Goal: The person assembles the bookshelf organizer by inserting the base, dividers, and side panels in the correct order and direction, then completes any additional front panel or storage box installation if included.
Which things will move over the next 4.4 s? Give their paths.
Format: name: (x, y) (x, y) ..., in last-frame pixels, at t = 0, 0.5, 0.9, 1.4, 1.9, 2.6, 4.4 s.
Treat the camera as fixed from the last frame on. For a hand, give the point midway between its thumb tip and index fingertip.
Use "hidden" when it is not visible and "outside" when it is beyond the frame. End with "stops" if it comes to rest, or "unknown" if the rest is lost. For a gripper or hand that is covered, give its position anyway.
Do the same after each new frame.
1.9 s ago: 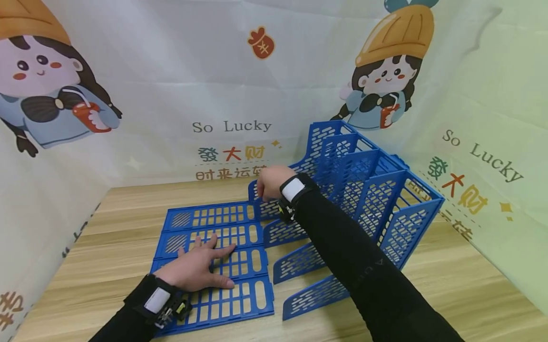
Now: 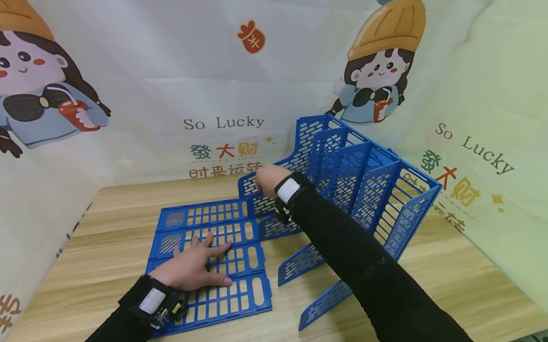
right hand: (258, 191) (260, 214) (257, 212) (251, 215) (268, 275) (265, 242) unknown

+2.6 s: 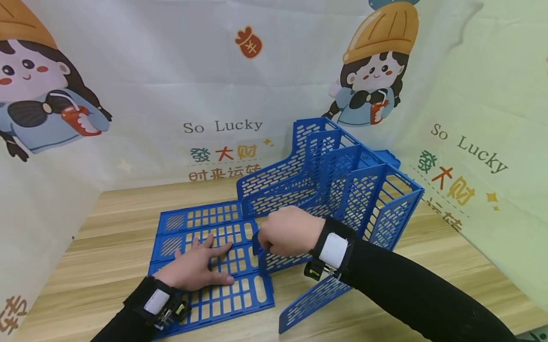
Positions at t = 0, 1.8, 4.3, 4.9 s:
blue file rack divider assembly: (332, 207) hidden (322, 201) (327, 198)
blue slotted base panel: hidden (207, 261) (216, 264) (224, 259)

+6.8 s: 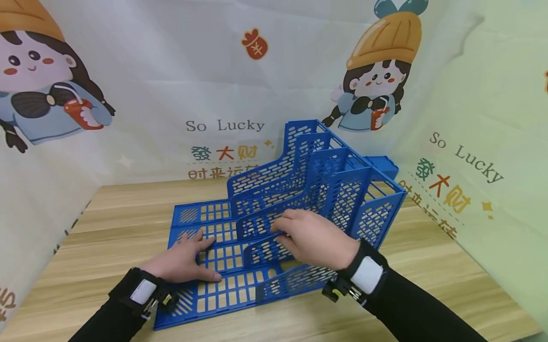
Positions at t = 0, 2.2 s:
blue file rack divider assembly: (319, 204) (309, 215)
left hand: (218, 250) (165, 283)
right hand: (269, 238) (333, 264)

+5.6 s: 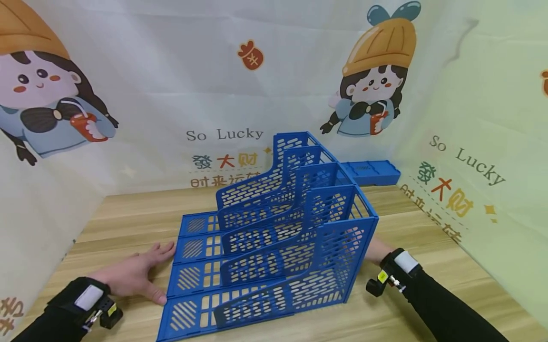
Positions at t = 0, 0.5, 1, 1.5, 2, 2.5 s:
blue file rack divider assembly: hidden hidden (301, 226) (301, 227) (283, 231) (285, 229)
left hand: (175, 263) (177, 268) (173, 284) (172, 295) (172, 293) (178, 266)

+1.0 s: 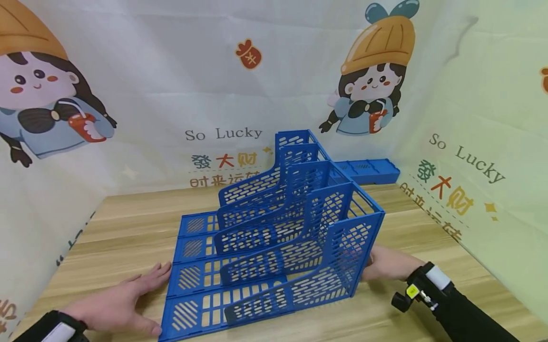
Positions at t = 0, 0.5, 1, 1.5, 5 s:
blue file rack divider assembly: (301, 225) (300, 226) (282, 230) (285, 229) hidden
left hand: (173, 284) (172, 296) (171, 293) (177, 266) (184, 272)
right hand: (332, 258) (331, 262) (316, 274) (321, 252) unknown

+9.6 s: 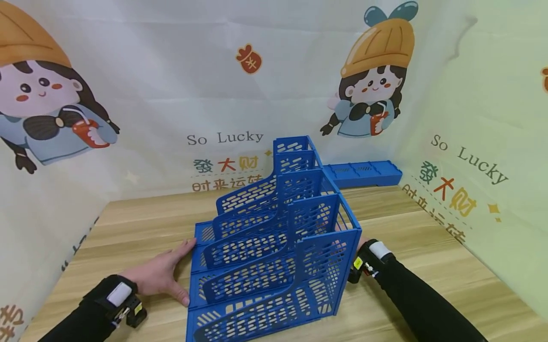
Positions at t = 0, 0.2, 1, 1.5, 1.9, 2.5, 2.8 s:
left hand: (194, 261) (195, 260) (193, 267) (192, 276) (193, 278) (191, 296) (192, 300)

